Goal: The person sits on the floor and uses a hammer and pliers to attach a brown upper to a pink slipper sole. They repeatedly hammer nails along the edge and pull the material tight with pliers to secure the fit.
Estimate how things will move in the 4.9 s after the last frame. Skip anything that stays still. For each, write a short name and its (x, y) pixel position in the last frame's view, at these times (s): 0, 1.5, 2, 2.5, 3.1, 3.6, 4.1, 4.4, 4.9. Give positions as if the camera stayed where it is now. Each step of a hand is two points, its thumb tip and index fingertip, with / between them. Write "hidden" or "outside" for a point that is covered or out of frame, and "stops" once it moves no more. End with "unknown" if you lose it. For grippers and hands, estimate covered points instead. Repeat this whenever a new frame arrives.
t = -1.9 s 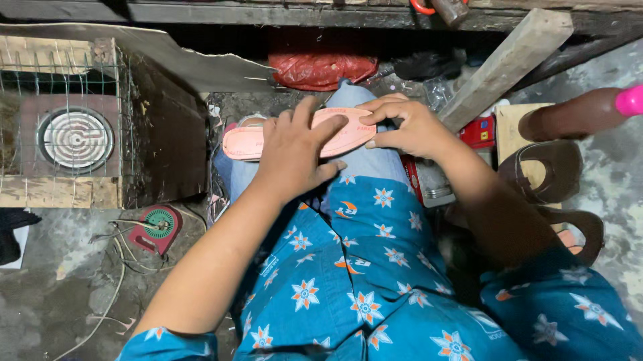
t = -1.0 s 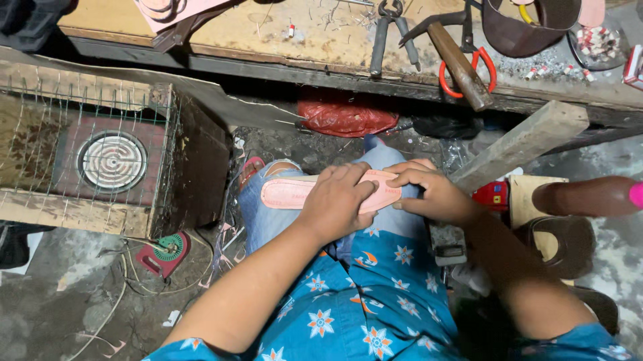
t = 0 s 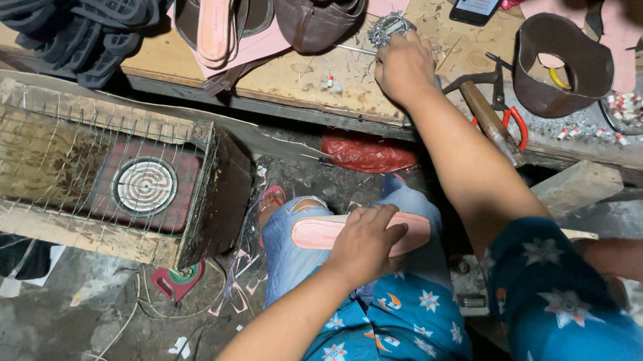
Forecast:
left hand: (395, 263)/(405, 230) (401, 252)/(401, 236) (403, 250)/(402, 234) (404, 249)/(400, 234) (405, 247)/(402, 231) (404, 244)/(403, 232) (405, 241)/(404, 231) (402, 246)/(401, 226) (403, 250)/(403, 223)
right hand: (372, 59)/(372, 55) (440, 224)/(435, 216) (446, 229)/(440, 219) (432, 230)/(427, 220) (424, 232)/(425, 228) (411, 231)/(413, 227) (417, 242)/(414, 230) (412, 239)/(410, 227) (408, 234)/(406, 230)

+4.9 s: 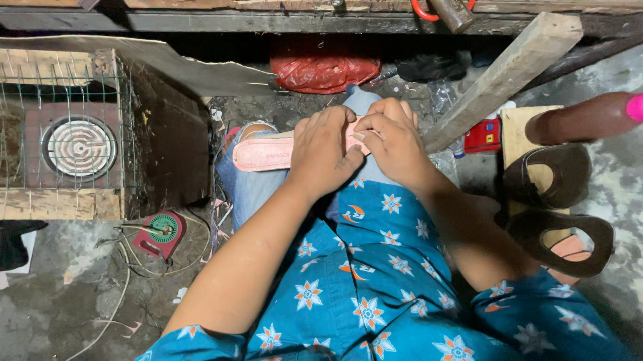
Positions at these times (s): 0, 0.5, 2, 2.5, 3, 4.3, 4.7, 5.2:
hammer with wooden handle: (452, 14) (452, 14) (452, 14) (452, 14) (447, 1) (407, 155) (407, 154) (399, 158)
left hand: (357, 149)/(351, 120) (358, 144)/(355, 130) (357, 140)/(354, 132) (360, 138)/(357, 137) (359, 137)/(355, 137) (361, 163)/(354, 132) (358, 159)/(352, 124) (359, 161)/(352, 112)
right hand: (364, 135)/(362, 131) (393, 128)/(388, 120) (373, 142)/(363, 133) (405, 71)/(405, 53) (428, 8)/(434, 2) (407, 182)/(405, 169) (407, 183)/(406, 167) (405, 190)/(405, 176)

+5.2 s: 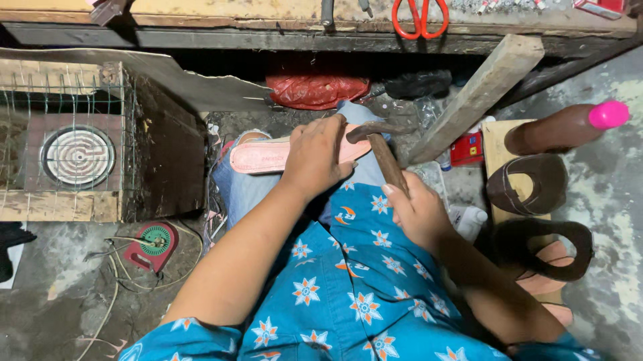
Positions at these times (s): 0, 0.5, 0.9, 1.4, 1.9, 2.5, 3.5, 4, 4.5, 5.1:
wooden shoe last with pink insole: (300, 149) (300, 150) (294, 138) (264, 167) (277, 163) (288, 121) (297, 152) stops
hammer with wooden handle: (387, 162) (398, 158) (410, 74) outside outside stops
brown leather shoe upper: hidden hidden outside outside outside outside outside outside (265, 57) (304, 114)
left hand: (350, 166)/(343, 121) (352, 166)/(342, 125) (323, 151)/(330, 117) (247, 154)/(252, 122) (269, 148)/(270, 124) (192, 135)/(226, 135) (242, 166)/(239, 149) (192, 158)/(194, 151) (251, 135)/(270, 117) (248, 173)/(228, 134)
right hand: (394, 192)/(393, 181) (398, 185)/(396, 181) (410, 109)/(429, 75) (405, 15)/outside (307, 98)/(304, 60) (345, 69)/(335, 77) outside (409, 28)/(411, 10) (303, 167)/(296, 148) (362, 85)/(353, 59)

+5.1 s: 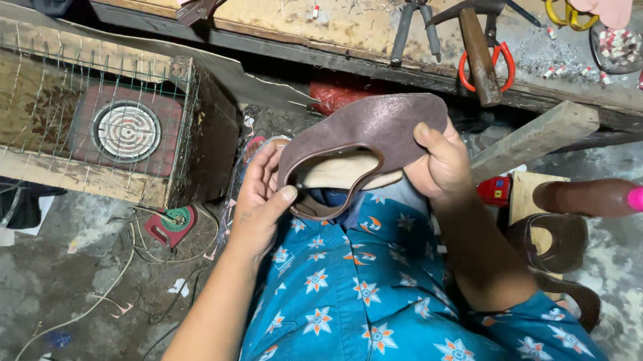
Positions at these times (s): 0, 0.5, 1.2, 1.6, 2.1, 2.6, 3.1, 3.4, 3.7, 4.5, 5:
wooden shoe last with pink insole: (342, 174) (342, 174) (342, 174) (323, 169) (323, 167) (322, 168) (321, 170) (321, 170) (322, 169) (319, 171) (318, 173)
brown leather shoe upper: (362, 148) (324, 135) (193, 137) outside (109, 182) (101, 158) (96, 147) (100, 145) (99, 142) (95, 142) (95, 153)
left hand: (296, 190)/(282, 147) (253, 170)/(252, 146) (196, 192)/(133, 164) (16, 259)/(11, 262) (81, 202)/(105, 194) (87, 174)/(110, 169) (79, 174)/(105, 166) (82, 169)/(108, 156) (85, 169)/(106, 153) (78, 168)/(99, 153) (74, 185)/(100, 174)
right hand: (420, 129)/(415, 102) (420, 100)/(382, 93) (305, 119)/(294, 110) (294, 142)/(293, 130) (294, 139)/(293, 129) (300, 139)/(300, 129) stops

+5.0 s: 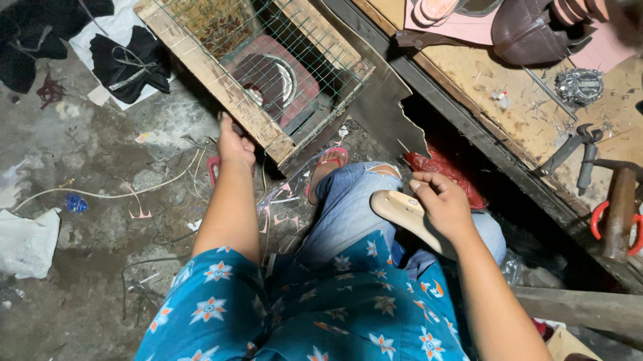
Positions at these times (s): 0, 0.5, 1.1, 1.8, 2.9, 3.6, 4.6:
wooden shoe last with pink insole: (413, 221) (419, 222) (442, 230) (442, 230) (432, 235) (471, 248) (473, 246)
brown leather shoe upper: (257, 88) (156, 79) (452, 199) (432, 222) (426, 231) (461, 249) (462, 245)
left hand: (219, 99)/(235, 103) (150, 117)/(158, 106) (392, 157)/(402, 158) (391, 182)/(391, 172) (372, 197)/(366, 183) (422, 203)/(418, 203) (422, 197)/(426, 198)
right hand: (415, 185)/(415, 177) (421, 177)/(418, 168) (510, 215)/(503, 194) (492, 253)/(485, 245) (485, 265)/(488, 266) (519, 285)/(522, 286) (512, 283)/(515, 285)

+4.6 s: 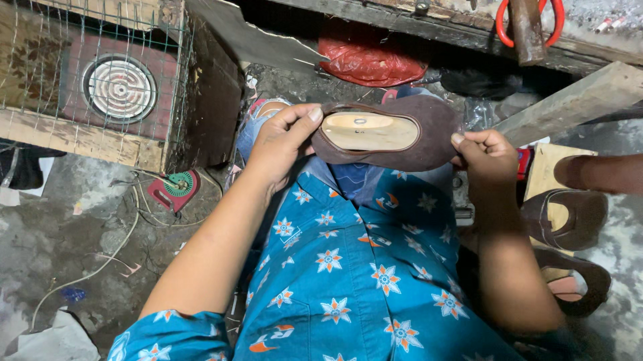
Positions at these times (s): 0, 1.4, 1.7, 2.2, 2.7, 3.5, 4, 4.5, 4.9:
wooden shoe last with pink insole: (384, 133) (383, 138) (402, 142) (406, 128) (409, 161) (353, 169) (274, 109) (273, 123) (277, 126)
brown leather shoe upper: (388, 133) (388, 140) (406, 139) (408, 124) (412, 148) (353, 144) (287, 112) (287, 127) (292, 130)
left hand: (314, 114)/(323, 111) (311, 121)/(315, 117) (326, 162)/(331, 136) (340, 175)/(340, 141) (350, 208)/(362, 163) (361, 67)/(361, 61) (229, 42)/(250, 43) (239, 72)/(259, 68) (254, 71)/(277, 72)
right hand: (458, 137)/(462, 137) (465, 138)/(467, 138) (484, 101)/(487, 103) (484, 62)/(488, 68) (479, 51)/(480, 54) (367, 38)/outside (357, 151)/(345, 152) (336, 162)/(338, 161) (340, 157)/(332, 161)

